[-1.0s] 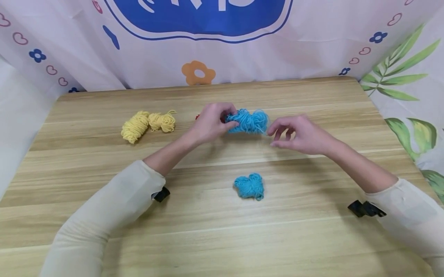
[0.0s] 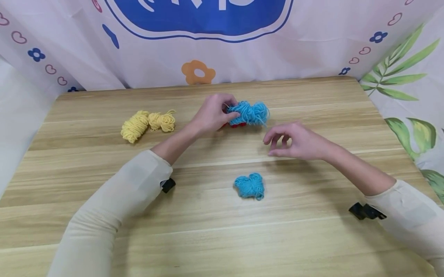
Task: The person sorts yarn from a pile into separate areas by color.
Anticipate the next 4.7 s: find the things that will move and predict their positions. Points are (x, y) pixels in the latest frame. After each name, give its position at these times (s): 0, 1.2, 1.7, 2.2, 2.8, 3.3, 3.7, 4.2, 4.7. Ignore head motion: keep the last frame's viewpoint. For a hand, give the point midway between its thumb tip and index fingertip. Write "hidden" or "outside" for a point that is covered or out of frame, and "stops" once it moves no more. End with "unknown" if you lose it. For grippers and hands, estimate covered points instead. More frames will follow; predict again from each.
large blue yarn bundle: (248, 113) (259, 108) (262, 108) (266, 108) (270, 111) (272, 114) stops
left hand: (233, 113) (246, 107) (249, 108) (253, 106) (258, 108) (259, 113) (259, 115) (259, 114) (256, 113)
right hand: (261, 150) (267, 152) (269, 153) (270, 156) (271, 157) (270, 157) (270, 158) (268, 160) (265, 162)

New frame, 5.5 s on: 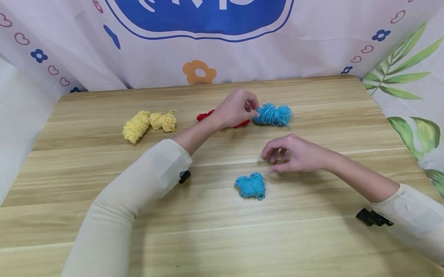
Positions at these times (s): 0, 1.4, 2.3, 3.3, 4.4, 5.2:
small blue yarn bundle: (250, 186) (250, 186) (250, 186) (253, 177) (263, 154) (275, 137)
left hand: (253, 113) (234, 128) (221, 134) (212, 142) (202, 142) (193, 141)
right hand: (260, 166) (250, 183) (247, 185) (249, 175) (263, 152) (274, 137)

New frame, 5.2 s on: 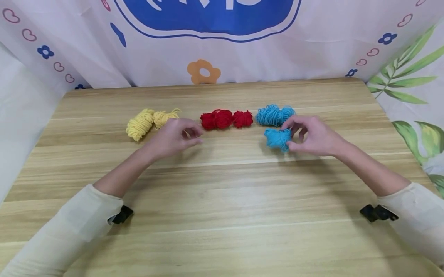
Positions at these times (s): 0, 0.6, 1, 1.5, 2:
small blue yarn bundle: (278, 138) (289, 131) (294, 129) (300, 126) (304, 122)
left hand: (197, 140) (192, 141) (188, 141) (186, 145) (182, 146)
right hand: (278, 138) (289, 131) (293, 129) (299, 125) (304, 122)

